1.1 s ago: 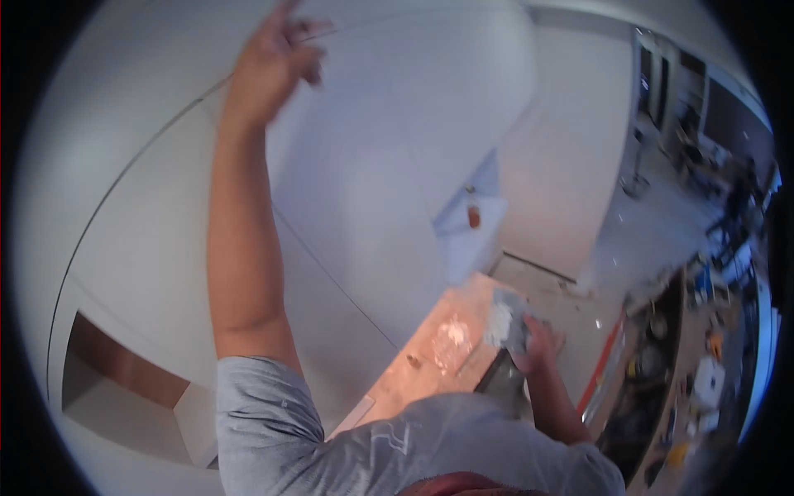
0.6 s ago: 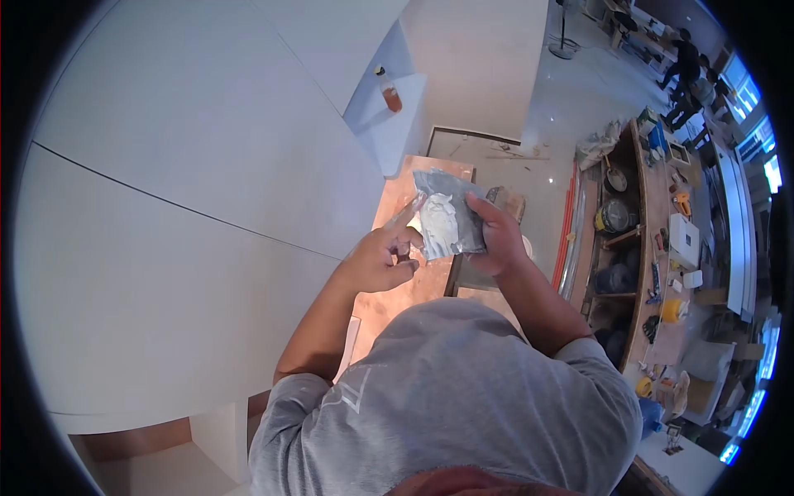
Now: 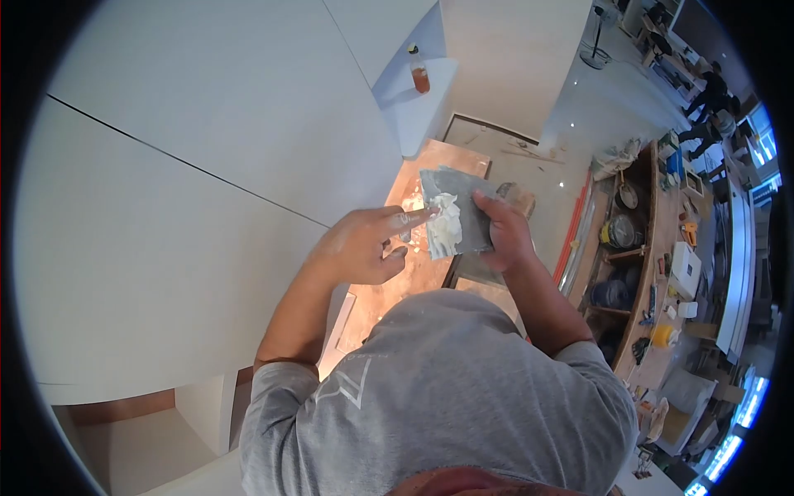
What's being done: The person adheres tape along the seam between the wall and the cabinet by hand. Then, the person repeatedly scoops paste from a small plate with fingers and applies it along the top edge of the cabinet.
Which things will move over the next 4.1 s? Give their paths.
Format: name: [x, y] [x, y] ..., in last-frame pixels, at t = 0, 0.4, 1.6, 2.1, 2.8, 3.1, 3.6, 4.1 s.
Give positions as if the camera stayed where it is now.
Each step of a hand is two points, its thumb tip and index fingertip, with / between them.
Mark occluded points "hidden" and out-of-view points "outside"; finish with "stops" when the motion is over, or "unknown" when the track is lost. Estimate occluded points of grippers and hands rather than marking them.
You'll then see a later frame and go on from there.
small gray plate with white paste: [457, 212] [466, 208] [468, 200] [485, 202] [487, 205] [476, 204] [485, 206] [473, 204]
left hand: [395, 255]/[434, 210] [410, 257]/[444, 223] unknown
right hand: [478, 193]/[462, 194] [489, 191]/[475, 189] [495, 191]/[480, 187] [512, 195]/[496, 189] [510, 198]/[495, 192] [501, 196]/[486, 192] [509, 198]/[495, 193] [499, 195]/[481, 188]

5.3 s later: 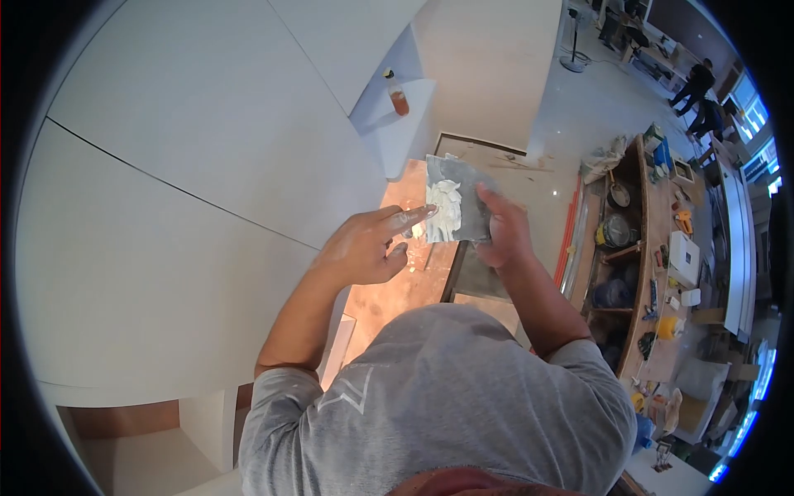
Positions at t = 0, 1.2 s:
small gray plate with white paste: [457, 200] [477, 206]
right hand: [485, 183]/[467, 182] [505, 198]/[489, 191]

